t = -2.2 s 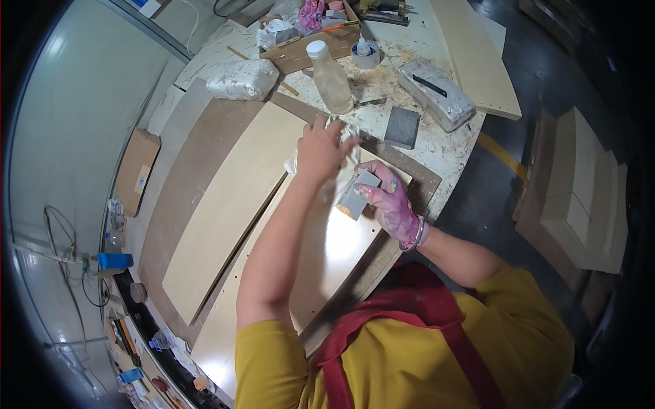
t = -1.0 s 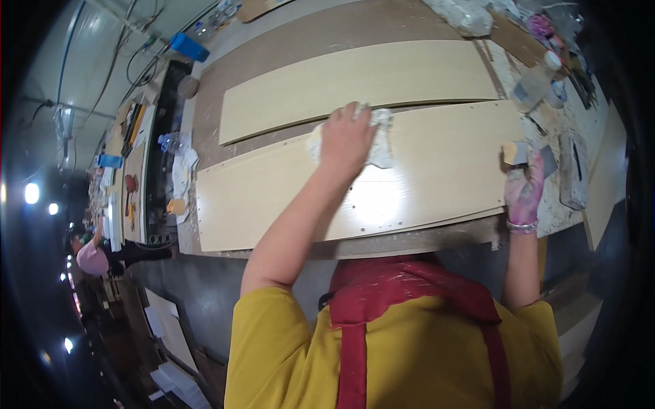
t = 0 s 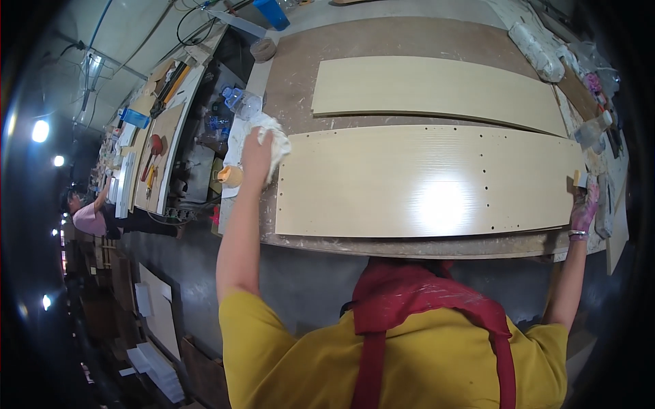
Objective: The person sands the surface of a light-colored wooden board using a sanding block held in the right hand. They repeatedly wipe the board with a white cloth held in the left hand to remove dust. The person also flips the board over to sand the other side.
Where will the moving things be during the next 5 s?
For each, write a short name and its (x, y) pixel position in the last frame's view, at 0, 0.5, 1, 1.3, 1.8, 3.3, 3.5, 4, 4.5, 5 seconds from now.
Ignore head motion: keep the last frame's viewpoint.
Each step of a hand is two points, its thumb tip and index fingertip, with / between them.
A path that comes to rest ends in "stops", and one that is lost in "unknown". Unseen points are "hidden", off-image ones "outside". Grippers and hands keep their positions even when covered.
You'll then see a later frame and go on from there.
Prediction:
crumpled white cloth: (269, 142) (272, 191) (250, 209) (401, 230) (346, 200) (595, 166) (578, 216) (515, 115) (589, 187) (524, 86)
gray sanding block with yellow core: (580, 179) (582, 176) (584, 176) (578, 172) (577, 171) (586, 278) (582, 259) (594, 208) (563, 205) (568, 190)
left hand: (278, 136)/(266, 128) (270, 188)/(259, 174) (256, 210)/(242, 199) (397, 234)/(400, 211) (350, 202)/(328, 190) (605, 174)/(600, 167) (583, 206)/(590, 197) (515, 93)/(520, 83) (589, 188)/(593, 181) (542, 72)/(528, 65)
right hand: (591, 183)/(590, 175) (593, 179)/(591, 172) (594, 181)/(592, 174) (589, 177)/(588, 168) (588, 167)/(579, 160) (591, 283)/(591, 270) (588, 264)/(587, 252) (603, 210)/(601, 198) (569, 202)/(561, 186) (575, 187)/(565, 173)

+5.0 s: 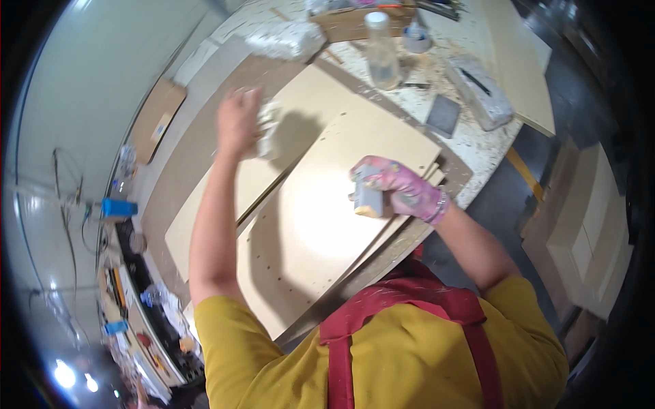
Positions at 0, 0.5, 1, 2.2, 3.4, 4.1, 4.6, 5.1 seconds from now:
crumpled white cloth: (262, 128) (189, 286) (193, 290) (212, 389) (229, 357) (353, 137) (333, 159) (300, 195)
gray sanding block with yellow core: (368, 192) (345, 66) (348, 70) (413, 84) (385, 158) (478, 193) (520, 184) (414, 99)
long light-colored wooden board: (251, 169) (259, 168) (262, 175) (276, 244) (273, 276) (331, 228) (348, 212) (348, 212)
left hand: (260, 94)/(253, 99) (175, 270)/(180, 274) (178, 272)/(187, 275) (195, 371)/(198, 368) (217, 366)/(210, 368) (350, 153)/(344, 127) (341, 164)/(333, 147) (297, 197)/(287, 179)
right hand: (373, 182)/(354, 176) (346, 50)/(342, 52) (346, 55)/(346, 56) (407, 73)/(394, 67) (395, 140)/(365, 140) (493, 184)/(473, 170) (532, 177)/(524, 170) (416, 99)/(408, 81)

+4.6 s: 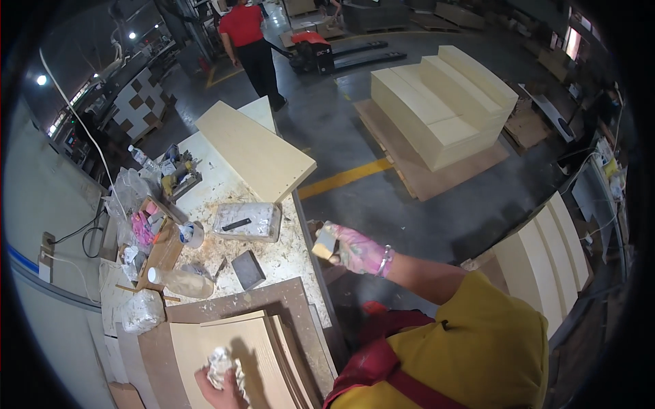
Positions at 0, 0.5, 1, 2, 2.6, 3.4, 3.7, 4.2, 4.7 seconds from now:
crumpled white cloth: (225, 372) (241, 399) (242, 397) hidden (232, 387) (240, 393) stops
gray sanding block with yellow core: (325, 242) (214, 299) (191, 308) (227, 287) (224, 283) (206, 310) (199, 311) (273, 296) (262, 300)
long light-colored wooden board: (246, 383) (246, 383) (246, 383) (246, 383) (246, 383) (246, 383) (246, 383) (261, 397) (269, 397)
left hand: (230, 371)/(218, 366) (241, 402)/(226, 398) (244, 399)/(229, 396) (235, 396)/(222, 397) stops
right hand: (326, 226)/(317, 230) (212, 302)/(203, 290) (190, 314)/(180, 307) (221, 277)/(217, 283) (223, 271)/(218, 276) (207, 314)/(196, 305) (201, 315)/(191, 308) (274, 297)/(257, 296) (267, 304)/(251, 300)

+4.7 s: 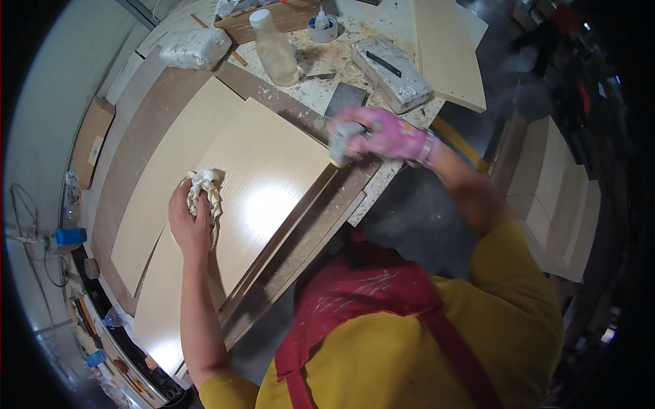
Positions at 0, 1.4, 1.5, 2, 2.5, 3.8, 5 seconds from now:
crumpled white cloth: (204, 195) (186, 204) (162, 227) (153, 313) (155, 316) (144, 321) hidden
gray sanding block with yellow core: (345, 142) (264, 253) (307, 201) (281, 229) (227, 304) (181, 378) (167, 378)
long light-colored wooden board: (227, 225) (227, 216) (225, 218) (225, 218) (225, 218) (217, 252) (214, 248)
left hand: (200, 197)/(190, 181) (177, 202)/(176, 186) (156, 228)/(155, 212) (152, 316)/(145, 305) (152, 314)/(144, 304) (143, 320)/(136, 310) (187, 338)/(183, 330)
right hand: (346, 151)/(332, 131) (258, 260)/(267, 232) (289, 216)/(309, 189) (264, 245)/(280, 217) (224, 312)/(223, 289) (187, 382)/(176, 374) (169, 374)/(163, 380)

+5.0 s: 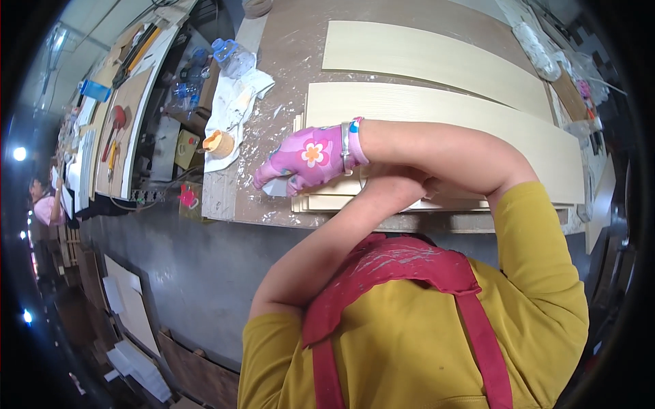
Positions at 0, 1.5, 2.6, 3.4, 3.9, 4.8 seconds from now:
crumpled white cloth: hidden (406, 168) (505, 135) (499, 126) (508, 131) (520, 126)
gray sanding block with yellow core: (276, 185) (337, 59) (545, 97) (572, 134) (593, 163) (585, 160)
long light-colored wooden board: (455, 146) (464, 160) (491, 151) (502, 151) (502, 151) (491, 157)
left hand: (433, 181)/(433, 170) (430, 175)/(437, 155) (504, 134)/(510, 119) (500, 125)/(502, 109) (508, 130)/(512, 117) (523, 122)/(523, 107)
right hand: (295, 184)/(258, 181) (341, 73)/(342, 55) (541, 106)/(540, 103) (572, 136)/(573, 129) (597, 164)/(594, 157) (585, 162)/(587, 154)

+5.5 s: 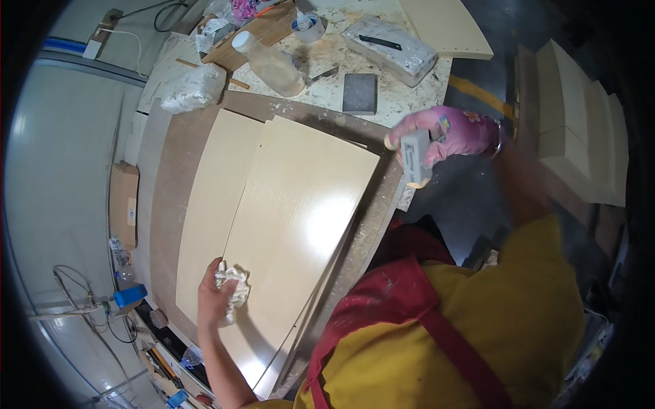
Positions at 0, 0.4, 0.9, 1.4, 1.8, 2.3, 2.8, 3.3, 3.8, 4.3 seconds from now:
crumpled white cloth: (232, 288) (222, 307) (207, 357) (288, 390) (264, 328) (256, 239) (255, 237) (253, 233) stops
gray sanding block with yellow core: (416, 158) (333, 200) (332, 23) (335, 78) (302, 80) (273, 110) (272, 106) (364, 127) (368, 163) (351, 212)
long light-colored wooden board: (285, 245) (273, 242) (260, 231) (292, 258) (285, 250) (285, 250) (285, 250) (284, 247) (280, 238) (283, 240)
left hand: (235, 285)/(220, 264) (226, 304)/(213, 283) (207, 365)/(185, 347) (300, 373)/(286, 368) (260, 325)/(239, 314) (252, 232)/(238, 227) (251, 229)/(237, 224) (249, 226)/(234, 221) (244, 225)/(229, 219) (244, 223)/(229, 217)
right hand: (427, 174)/(386, 140) (341, 207)/(312, 181) (355, 22)/(328, 24) (357, 67)/(329, 74) (298, 78)/(292, 64) (272, 117)/(256, 102) (271, 113)/(252, 101) (370, 137)/(346, 117) (361, 180)/(363, 149) (346, 219)/(344, 192)

